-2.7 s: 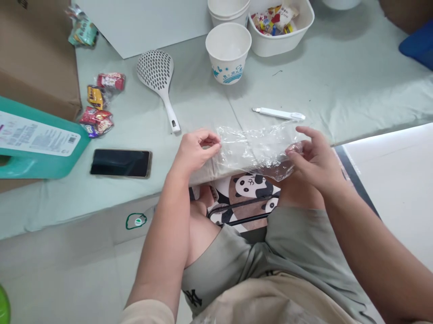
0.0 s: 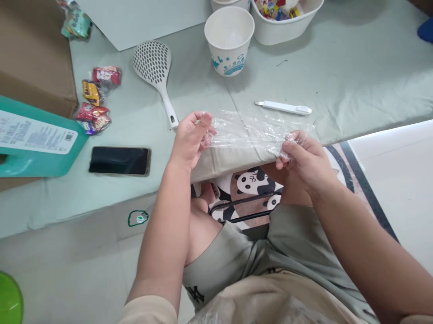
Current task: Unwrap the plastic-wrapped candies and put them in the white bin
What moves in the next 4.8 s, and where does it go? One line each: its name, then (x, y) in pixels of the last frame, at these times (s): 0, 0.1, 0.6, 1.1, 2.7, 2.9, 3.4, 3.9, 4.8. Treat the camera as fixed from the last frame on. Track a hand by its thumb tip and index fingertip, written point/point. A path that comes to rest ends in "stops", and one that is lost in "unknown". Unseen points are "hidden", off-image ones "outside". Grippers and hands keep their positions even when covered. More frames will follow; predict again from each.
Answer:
clear plastic wrap sheet: (250, 133) (254, 134) (255, 137) (265, 148) (284, 127) (281, 121) (244, 157) (262, 154) (261, 144)
left hand: (217, 111)/(210, 121) (228, 125)/(217, 127) (225, 129)/(221, 127) (226, 142)/(225, 143) (245, 155)/(240, 156) (246, 160)/(241, 168) (249, 138)/(252, 153) (254, 140)/(250, 160) (261, 162)/(272, 147)
right hand: (276, 143)/(287, 146) (279, 142)/(290, 146) (285, 141)/(291, 138) (313, 144)/(308, 153) (285, 140)/(265, 119) (288, 120)/(275, 111) (248, 172)/(254, 184) (266, 181)/(268, 185) (255, 171)/(256, 172)

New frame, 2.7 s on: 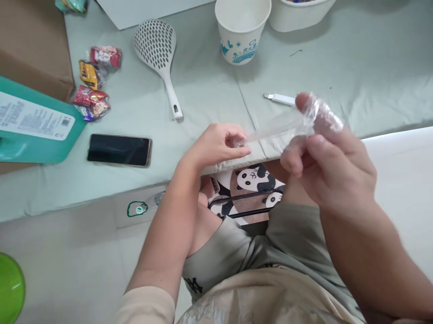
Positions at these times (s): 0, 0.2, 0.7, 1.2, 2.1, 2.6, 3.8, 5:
clear plastic wrap sheet: (298, 121) (294, 115) (251, 153) (270, 150) (269, 140) (264, 147) (245, 111) (242, 110)
left hand: (251, 151)/(246, 151) (252, 156)/(247, 164) (260, 132)/(261, 148) (263, 135)/(256, 156) (269, 159)/(280, 144) (268, 159)/(268, 152) (249, 112)/(244, 118) (254, 113)/(243, 117)
right hand: (301, 136)/(279, 112) (302, 115)/(288, 104) (253, 169)/(259, 181) (273, 179)/(275, 183) (262, 167)/(262, 169) (261, 169)/(256, 166) unknown

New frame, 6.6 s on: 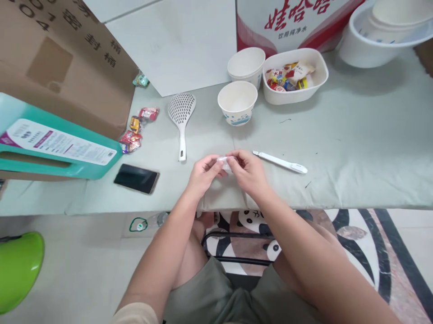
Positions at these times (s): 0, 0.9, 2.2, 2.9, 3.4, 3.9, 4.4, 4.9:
plastic-wrapped bundle of red and purple candies: (131, 141) (131, 141) (131, 141) (136, 144) (140, 142) (166, 162) (232, 165) (234, 151)
left hand: (226, 162)/(226, 163) (221, 101)/(216, 103) (124, 157)/(132, 150) (111, 164)/(124, 152) (112, 167)/(120, 155) (114, 160)/(124, 154) (234, 171)/(233, 153) (225, 148)/(230, 141)
right hand: (227, 158)/(224, 160) (235, 146)/(236, 140) (157, 167)/(150, 164) (144, 161)/(137, 153) (143, 160)/(138, 152) (160, 174)/(161, 170) (224, 176)/(231, 159) (250, 171)/(251, 158)

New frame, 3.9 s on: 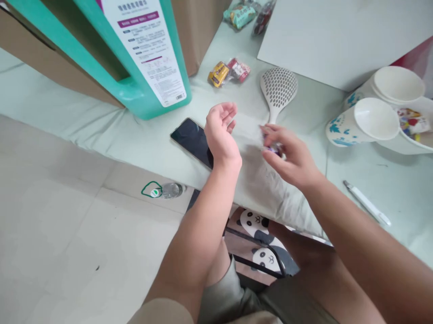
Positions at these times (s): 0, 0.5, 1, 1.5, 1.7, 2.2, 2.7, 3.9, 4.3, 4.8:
white utility knife: (367, 203) (367, 203) (367, 203) (367, 203) (367, 203) (360, 194) (375, 200) (359, 200) (381, 195) (429, 217)
plastic-wrapped bundle of red and purple candies: (273, 144) (345, 186) (349, 170) (372, 217) (364, 212) (350, 178) (341, 174) (316, 152) (327, 166) (347, 184)
left hand: (211, 107)/(229, 106) (355, 196)/(351, 174) (355, 167)/(354, 159) (387, 191)/(376, 196) (394, 210)/(377, 197) (371, 199)/(353, 159) (363, 183)/(351, 160) (335, 152)/(324, 131) (349, 159)/(339, 148) (362, 179)/(359, 179)
right hand: (262, 156)/(263, 151) (323, 191)/(359, 182) (369, 203)/(386, 193) (380, 206)/(378, 203) (388, 202)/(378, 196) (361, 204)/(359, 192) (363, 195)/(350, 198) (328, 201)/(326, 211) (365, 198)/(365, 189) (342, 202)/(341, 200)

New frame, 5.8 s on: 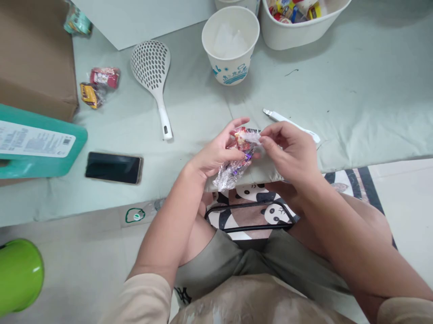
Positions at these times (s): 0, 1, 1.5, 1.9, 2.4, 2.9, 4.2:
plastic-wrapped bundle of red and purple candies: (238, 153) (250, 138) (250, 135) (252, 135) (254, 139) (252, 140) (240, 138)
left hand: (251, 158)/(251, 121) (256, 133)/(249, 118) (249, 148)/(242, 151) (242, 142)/(245, 146) (236, 146)/(238, 150) (237, 139)/(233, 149) (224, 135)/(226, 133)
right hand: (260, 139)/(259, 141) (245, 140)/(244, 136) (261, 144)/(257, 128) (259, 148)/(254, 148) (272, 152)/(274, 151) (277, 146)/(273, 140) (255, 154)/(245, 143)

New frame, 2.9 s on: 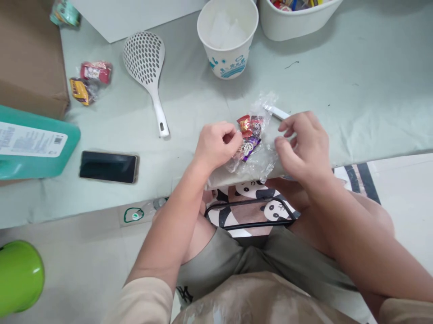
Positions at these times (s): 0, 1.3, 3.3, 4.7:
plastic-wrapped bundle of red and purple candies: (252, 137) (238, 134) (234, 131) (232, 133)
left hand: (236, 135)/(232, 146) (223, 131)/(224, 129) (178, 140)/(166, 124) (191, 130)/(181, 115)
right hand: (277, 142)/(273, 136) (254, 150)/(244, 140) (254, 150)/(245, 141) (254, 151)/(245, 144)

